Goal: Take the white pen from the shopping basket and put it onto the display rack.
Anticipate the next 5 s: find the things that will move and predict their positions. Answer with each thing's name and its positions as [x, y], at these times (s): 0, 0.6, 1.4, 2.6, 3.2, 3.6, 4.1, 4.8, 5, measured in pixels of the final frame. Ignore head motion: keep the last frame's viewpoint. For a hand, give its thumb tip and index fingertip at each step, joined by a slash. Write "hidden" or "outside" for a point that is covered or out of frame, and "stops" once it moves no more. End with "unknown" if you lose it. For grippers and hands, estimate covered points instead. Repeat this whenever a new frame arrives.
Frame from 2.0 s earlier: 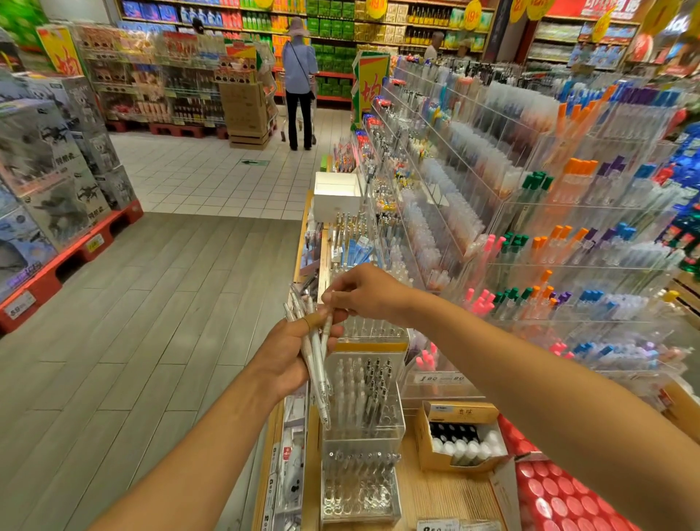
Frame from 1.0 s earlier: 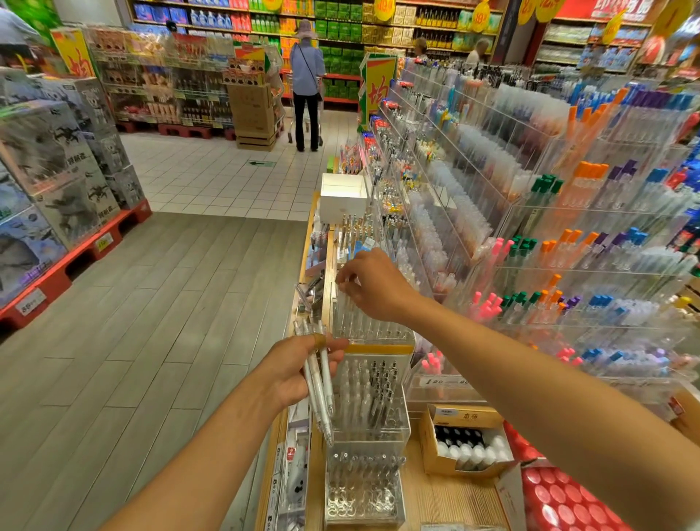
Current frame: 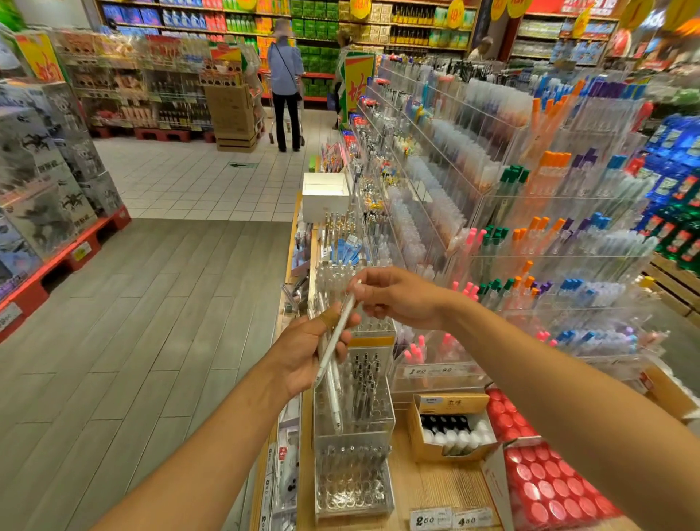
bunch of white pens: [331, 383] [338, 377] [345, 387] [340, 386] [333, 361] [320, 357] [326, 363] [334, 350] [333, 337]
white pen: [337, 333] [394, 293] hidden hidden hidden hidden hidden hidden hidden
white pen: hidden hidden [364, 351] [384, 301] hidden hidden hidden hidden hidden
white pen: hidden hidden hidden hidden [351, 379] [374, 333] [389, 268] [377, 287] [371, 299]
left hand: [343, 307]/[358, 317] [346, 342]/[353, 339] [373, 330]/[386, 328] [342, 337]/[344, 334] [339, 321]/[341, 322] [328, 317]/[331, 317] [338, 326]/[339, 327] [336, 304]/[347, 312] [335, 286]/[346, 308]
right hand: [353, 292]/[348, 298] [400, 270]/[399, 269] [371, 308]/[374, 320] [381, 278]/[381, 275] [342, 370]/[351, 360] [372, 331]/[369, 324] [382, 260]/[382, 246] [371, 272]/[378, 261] [363, 285]/[370, 276]

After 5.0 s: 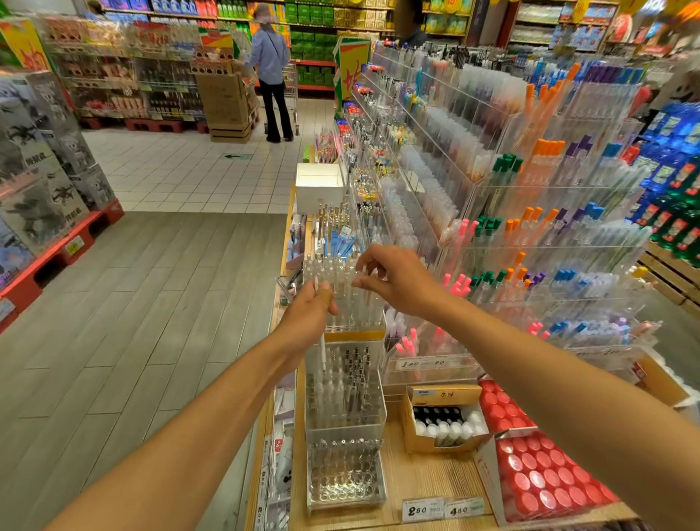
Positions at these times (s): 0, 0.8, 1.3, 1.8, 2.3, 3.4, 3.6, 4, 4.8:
left hand: [324, 280]/[335, 302] [345, 288]/[341, 293] [350, 293]/[350, 295] [350, 307]/[342, 306] [386, 355]/[398, 369] outside outside outside outside
right hand: [352, 279]/[359, 270] [357, 283]/[357, 275] [378, 287]/[382, 270] [401, 276]/[389, 276] [494, 348]/[457, 360] outside outside outside outside

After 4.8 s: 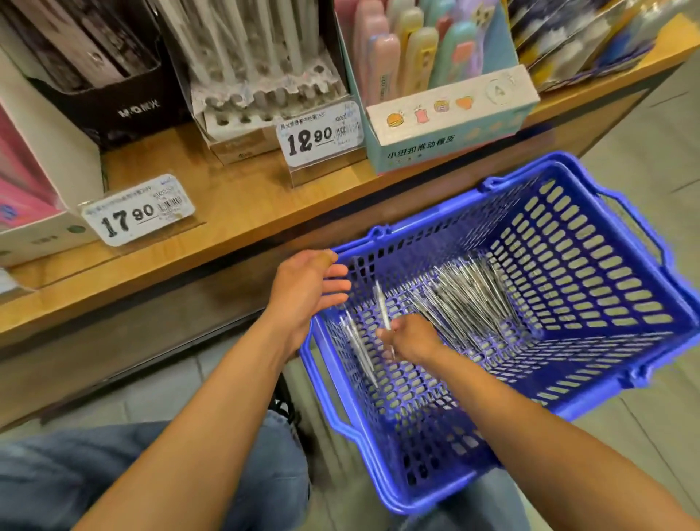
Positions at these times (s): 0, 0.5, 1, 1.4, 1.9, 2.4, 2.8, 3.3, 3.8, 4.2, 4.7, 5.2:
white pen: [384, 317] [334, 298] [331, 300] [326, 298] [308, 307] [300, 310] [307, 306] [297, 312] [296, 314] [322, 304] hidden hidden
white pen: hidden [365, 349] [359, 346] [383, 309] [315, 304] [309, 307] [314, 305] [304, 307] [300, 314] [330, 303] hidden hidden
white pen: hidden hidden hidden hidden [359, 348] [366, 334] [383, 311] [311, 315] [304, 312] [335, 298] hidden hidden
white pen: hidden hidden hidden [354, 350] [354, 350] [354, 350] [354, 350] [354, 350] [357, 344] [387, 329] hidden hidden
left hand: [332, 253]/[338, 256] [334, 262]/[345, 267] [327, 263]/[343, 270] [330, 262]/[342, 268] [320, 254]/[326, 270] [313, 260]/[323, 274] [328, 258]/[328, 273] [320, 262]/[315, 274] [321, 258]/[318, 274] [350, 267]/[351, 271] unknown
right hand: [376, 331]/[388, 336] [366, 298]/[363, 318] [369, 369]/[376, 357] [373, 318]/[385, 325] [345, 308]/[356, 315] [366, 343]/[373, 337] [381, 313]/[380, 314] [357, 298]/[357, 303] [353, 331]/[360, 337] [387, 304]/[385, 313] unknown

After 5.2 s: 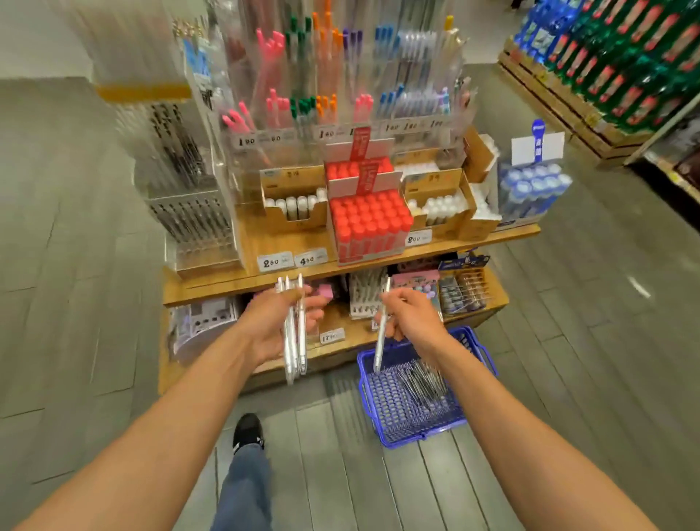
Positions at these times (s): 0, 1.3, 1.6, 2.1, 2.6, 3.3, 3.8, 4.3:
white pen: [289, 332] [102, 129] [96, 130] [86, 130] [80, 123] [66, 109] [52, 110] [58, 109]
white pen: [294, 328] [106, 127] [100, 128] [91, 129] [85, 121] [72, 107] [58, 108] [64, 107]
white pen: [302, 324] [106, 112] [100, 113] [88, 114] [81, 105] outside outside [67, 17]
white pen: [382, 325] outside outside outside [83, 12] hidden hidden hidden
left hand: [308, 292]/[316, 293] [113, 88]/[126, 92] [108, 89]/[120, 95] [96, 90]/[111, 94] [92, 79]/[105, 84] [67, 62]/[83, 67] [45, 60]/[60, 61] [56, 58]/[69, 69]
right hand: [384, 295]/[381, 307] outside outside outside [99, 11]/[102, 5] outside outside outside/[80, 4]

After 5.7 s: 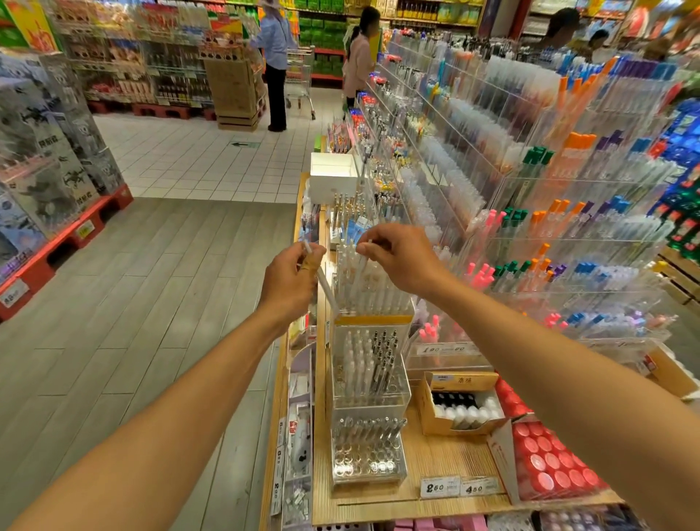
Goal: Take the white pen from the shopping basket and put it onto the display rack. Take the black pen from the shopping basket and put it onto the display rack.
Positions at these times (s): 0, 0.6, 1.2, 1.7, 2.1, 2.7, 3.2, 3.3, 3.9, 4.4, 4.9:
white pen: [322, 278] [333, 275] [345, 281] hidden hidden hidden hidden hidden hidden hidden hidden
left hand: [318, 246]/[327, 251] [335, 249]/[339, 253] [345, 263]/[346, 262] [348, 278]/[342, 277] [348, 277]/[333, 287] [395, 309]/[407, 336] outside outside outside outside outside
right hand: [359, 245]/[359, 247] [346, 268]/[352, 263] [349, 271]/[353, 262] [353, 263]/[355, 260] [391, 234]/[385, 240] [540, 322]/[495, 328] outside outside outside outside outside

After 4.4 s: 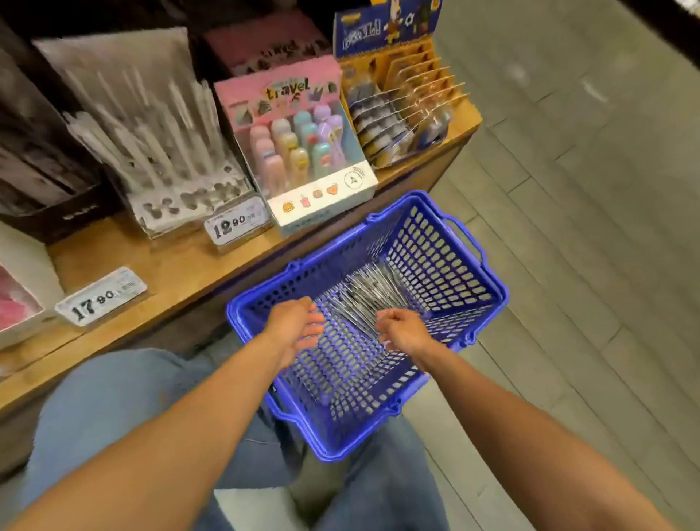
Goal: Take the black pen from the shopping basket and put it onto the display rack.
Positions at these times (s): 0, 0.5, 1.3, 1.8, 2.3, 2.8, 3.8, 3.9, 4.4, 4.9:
black pen: hidden [343, 315] [337, 323] [312, 331] [318, 328] [322, 334] stops
black pen: hidden hidden hidden [339, 317] [332, 331] [326, 335] stops
black pen: hidden hidden hidden hidden hidden hidden [353, 324] [353, 324] [343, 319] [334, 326]
left hand: [309, 300]/[317, 310] [327, 306]/[333, 311] [322, 300]/[325, 308] [304, 306]/[296, 311] [323, 299]/[312, 305] [310, 302]/[308, 310] [315, 301]/[304, 310] [312, 302]/[303, 313] [323, 304]/[301, 312] [322, 300]/[315, 311]
right hand: [383, 327]/[375, 325] [359, 322]/[361, 319] [335, 325]/[341, 330] [345, 325]/[346, 310] [326, 330]/[327, 323] [362, 317]/[359, 305] [344, 315]/[349, 314] [354, 320]/[361, 318] [343, 323]/[346, 321] [360, 316]/[365, 313]

